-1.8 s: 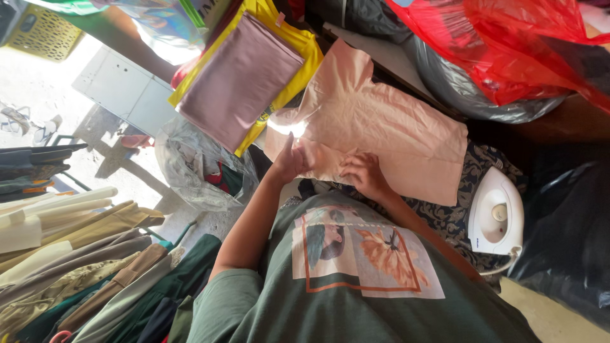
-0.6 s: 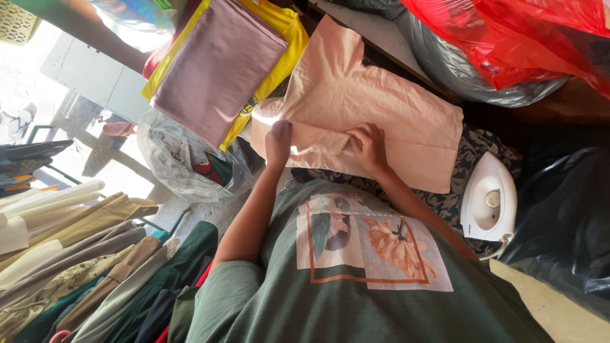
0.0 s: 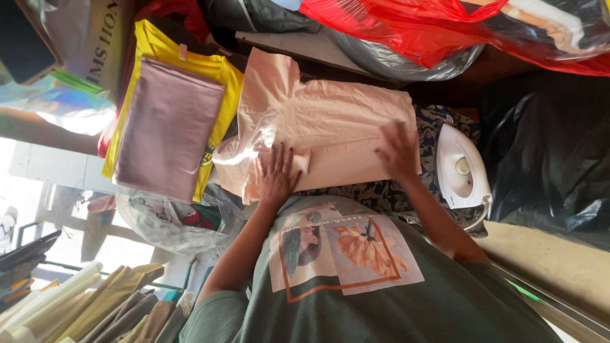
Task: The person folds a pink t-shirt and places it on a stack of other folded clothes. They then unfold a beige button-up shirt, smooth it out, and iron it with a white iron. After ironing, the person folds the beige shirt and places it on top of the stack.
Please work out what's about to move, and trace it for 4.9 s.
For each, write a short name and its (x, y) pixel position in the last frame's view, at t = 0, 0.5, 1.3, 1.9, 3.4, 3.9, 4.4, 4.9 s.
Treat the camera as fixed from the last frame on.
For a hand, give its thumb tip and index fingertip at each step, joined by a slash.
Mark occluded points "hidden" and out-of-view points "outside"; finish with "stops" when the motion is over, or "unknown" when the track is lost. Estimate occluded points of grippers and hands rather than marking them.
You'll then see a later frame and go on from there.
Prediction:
peach button-up shirt: (319, 131) (320, 143) (319, 137) (322, 137) (335, 139) (341, 136) (336, 163) (320, 166)
left hand: (300, 173)/(289, 148) (251, 188)/(245, 188) (262, 195)/(253, 196) (243, 197)/(235, 193) (263, 111)/(248, 95) (265, 101)/(258, 93) (249, 145)/(248, 139) (248, 173)/(246, 163)
right hand: (376, 148)/(382, 126) (408, 160)/(421, 149) (412, 160)/(420, 167) (424, 166)/(427, 165) (405, 105)/(409, 107) (419, 103)/(418, 98) (427, 143)/(426, 138) (379, 140)/(376, 134)

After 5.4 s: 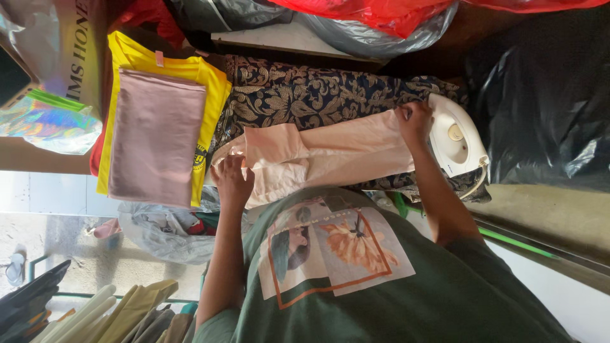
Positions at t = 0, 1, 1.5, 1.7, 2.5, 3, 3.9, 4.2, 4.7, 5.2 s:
peach button-up shirt: (321, 155) (328, 157) (323, 164) (327, 161) (328, 156) (325, 155) (320, 151) (318, 151) (314, 152) (300, 155)
left hand: (248, 170)/(241, 158) (263, 164)/(259, 166) (246, 158)/(240, 142) (248, 153)/(249, 143) (228, 141)/(224, 138) (256, 139)/(246, 143) (235, 149)/(228, 137) (229, 154)/(212, 137) (261, 146)/(244, 134) (275, 143)/(255, 131)
right hand: (398, 110)/(404, 111) (311, 146)/(311, 136) (317, 159)/(315, 139) (337, 156)/(338, 141) (354, 158)/(355, 140) (353, 157)/(354, 139) (349, 153)/(349, 135) (345, 151)/(345, 133) (283, 170)/(272, 146) (326, 153)/(325, 122)

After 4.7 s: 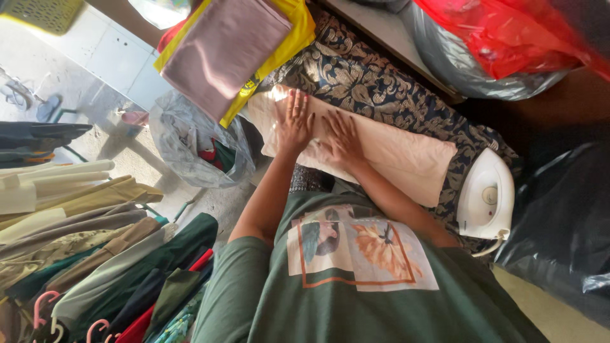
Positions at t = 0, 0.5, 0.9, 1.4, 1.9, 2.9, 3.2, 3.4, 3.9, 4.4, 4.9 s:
peach button-up shirt: (355, 146) (341, 141) (343, 140) (338, 140) (266, 123) (218, 110) (221, 106) (218, 108) (217, 103) (216, 105) (227, 111)
left hand: (313, 113)/(305, 93) (326, 117)/(316, 97) (328, 116)/(316, 93) (321, 157)/(317, 132) (264, 155)/(252, 135) (194, 93)/(182, 88) (189, 90)/(184, 93) (184, 96)/(180, 100) (196, 103)/(183, 92) (191, 100)/(185, 94) (201, 141)/(188, 130)
right hand: (319, 145)/(322, 118) (364, 153)/(380, 127) (408, 160)/(436, 142) (417, 161)/(424, 158) (302, 120)/(310, 92) (250, 120)/(253, 97) (248, 120)/(253, 97) (247, 120)/(252, 96) (251, 118)/(255, 93) (253, 118)/(256, 96) (277, 125)/(279, 121)

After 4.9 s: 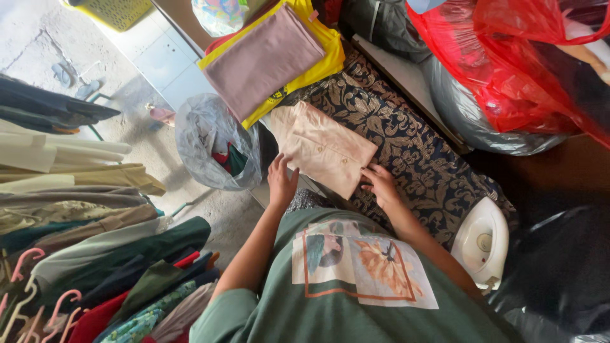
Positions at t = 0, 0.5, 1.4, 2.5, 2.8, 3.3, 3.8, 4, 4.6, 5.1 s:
peach button-up shirt: (323, 149) (377, 168) (447, 213) (446, 208) (445, 215) (460, 220) (462, 218) (460, 216) (457, 217) (454, 206)
left hand: (297, 171)/(290, 159) (333, 202)/(333, 195) (394, 214)/(396, 208) (451, 217)/(446, 208) (461, 195)/(453, 184) (463, 198)/(467, 190) (457, 230)/(461, 204) (458, 229)/(463, 203) (457, 229)/(459, 203) (461, 248)/(468, 218)
right hand: (364, 171)/(363, 167) (415, 168)/(416, 170) (464, 268)/(468, 254) (473, 209)/(477, 207) (471, 209)/(473, 209) (471, 210)/(471, 205) (497, 217)/(499, 210) (503, 205)/(515, 202) (494, 191)/(502, 186) (467, 205)/(487, 188)

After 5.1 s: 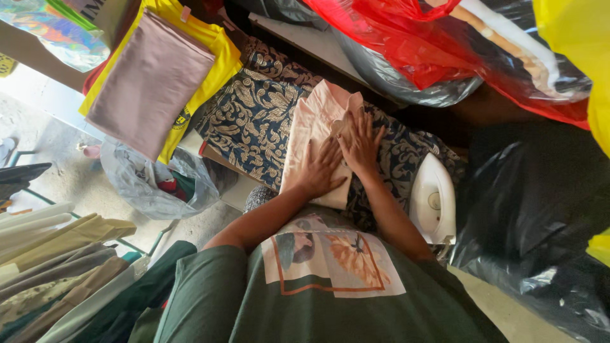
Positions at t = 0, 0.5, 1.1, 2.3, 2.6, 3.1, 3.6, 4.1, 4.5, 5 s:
white clothes iron: (433, 201) (441, 209) (394, 169) (356, 142) (352, 138) (315, 131) (319, 167) (349, 178) (374, 167) (346, 216)
left hand: (348, 179)/(346, 149) (304, 160)/(301, 136) (289, 146)/(273, 118) (290, 156)/(268, 121) (289, 155)/(266, 120) (288, 154)/(268, 122) (283, 146)/(271, 122) (281, 147)/(271, 122) (280, 146)/(269, 123) (266, 154)/(255, 134)
right hand: (339, 137)/(350, 114) (427, 178)/(443, 163) (397, 162)/(410, 145) (357, 124)/(367, 111) (352, 122)/(361, 102) (315, 116)/(315, 96) (317, 153)/(318, 133) (348, 159)/(352, 139) (373, 143)/(385, 128) (363, 166)/(371, 149)

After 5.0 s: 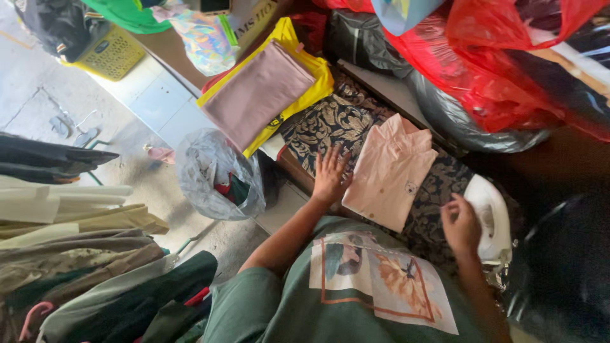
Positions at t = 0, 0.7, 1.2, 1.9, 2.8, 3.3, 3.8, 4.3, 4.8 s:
peach button-up shirt: (390, 172) (360, 157) (342, 165) (302, 121) (295, 121) (298, 118) (298, 116) (291, 117) (290, 120)
left hand: (351, 175)/(346, 155) (308, 181)/(306, 181) (279, 142)/(287, 142) (235, 124)/(236, 126) (288, 136)/(277, 108) (285, 136)/(276, 110) (269, 161)/(259, 137) (267, 153)/(260, 133) (274, 120)/(274, 116)
right hand: (443, 208)/(454, 194) (354, 184)/(355, 175) (365, 168)/(358, 161) (302, 142)/(302, 139) (286, 115)/(291, 92) (287, 116)/(291, 94) (292, 136)/(297, 113) (303, 139)/(306, 122) (281, 118)/(278, 108)

